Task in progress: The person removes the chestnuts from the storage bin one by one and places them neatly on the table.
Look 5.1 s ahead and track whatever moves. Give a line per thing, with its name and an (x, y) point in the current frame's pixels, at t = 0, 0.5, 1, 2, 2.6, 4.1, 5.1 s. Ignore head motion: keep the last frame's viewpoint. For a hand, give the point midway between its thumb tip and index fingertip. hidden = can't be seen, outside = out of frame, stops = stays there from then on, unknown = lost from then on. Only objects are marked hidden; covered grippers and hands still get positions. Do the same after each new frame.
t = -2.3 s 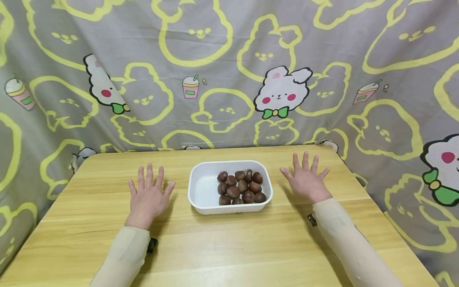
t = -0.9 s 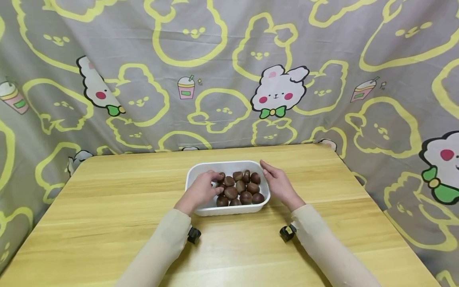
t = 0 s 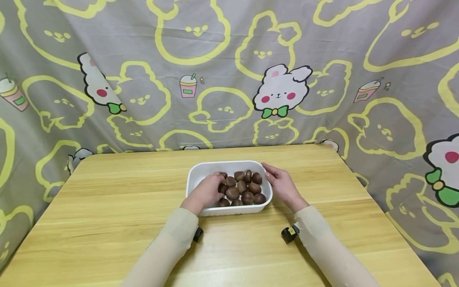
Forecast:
brown chestnut: (222, 188) (220, 188) (211, 178) (170, 178) (169, 182) hidden (169, 183)
left hand: (225, 192) (222, 191) (212, 180) (169, 178) (168, 182) (201, 173) (236, 192)

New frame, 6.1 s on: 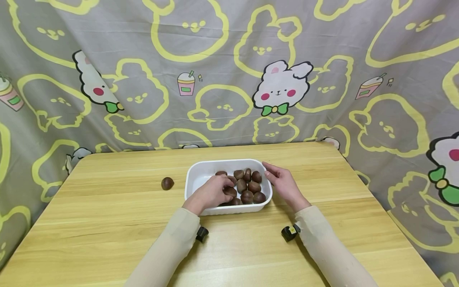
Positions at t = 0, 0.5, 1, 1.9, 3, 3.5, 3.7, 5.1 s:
brown chestnut: (231, 192) (225, 186) (206, 176) (167, 174) (149, 187) stops
left hand: (233, 194) (229, 187) (209, 177) (168, 173) (149, 187) (150, 187) (150, 185) (221, 186)

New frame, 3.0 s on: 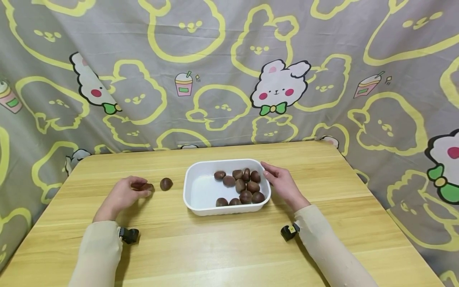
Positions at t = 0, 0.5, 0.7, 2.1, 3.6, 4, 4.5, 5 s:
brown chestnut: (222, 203) (222, 203) (222, 203) (222, 203) (221, 201) (220, 195) (208, 184) (190, 178)
left hand: (148, 187) (148, 187) (148, 185) (219, 187) (224, 203) (223, 197) (212, 187) (192, 180)

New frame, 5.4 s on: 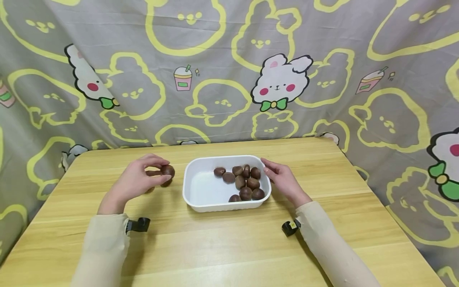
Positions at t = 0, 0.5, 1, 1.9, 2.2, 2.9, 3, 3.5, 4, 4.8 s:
brown chestnut: (167, 171) (141, 174) (128, 184) (133, 191) stops
left hand: (169, 171) (141, 173) (127, 182) (133, 189) (132, 190) (131, 178) (134, 174) (181, 163) (222, 163) (221, 174)

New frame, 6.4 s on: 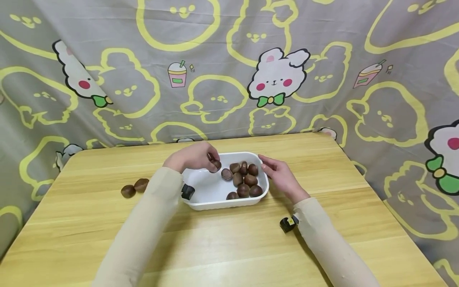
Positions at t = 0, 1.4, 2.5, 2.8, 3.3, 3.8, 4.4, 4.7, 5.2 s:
brown chestnut: (215, 163) (158, 177) (107, 194) stops
left hand: (217, 169) (160, 180) (107, 193) (109, 196) (110, 193) (106, 190) (154, 170) (189, 175) (232, 192)

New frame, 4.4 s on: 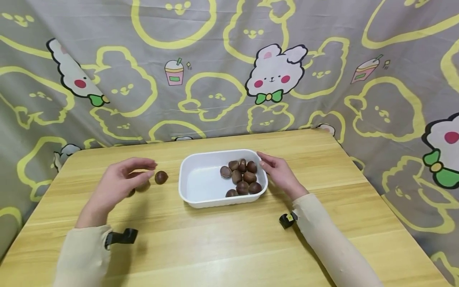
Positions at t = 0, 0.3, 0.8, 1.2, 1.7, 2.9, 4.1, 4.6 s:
brown chestnut: (232, 193) (232, 193) (232, 193) (232, 193) (232, 192) (226, 179) (127, 171) (100, 183)
left hand: (152, 169) (188, 174) (231, 189) (235, 193) (232, 195) (229, 182) (126, 170) (96, 182)

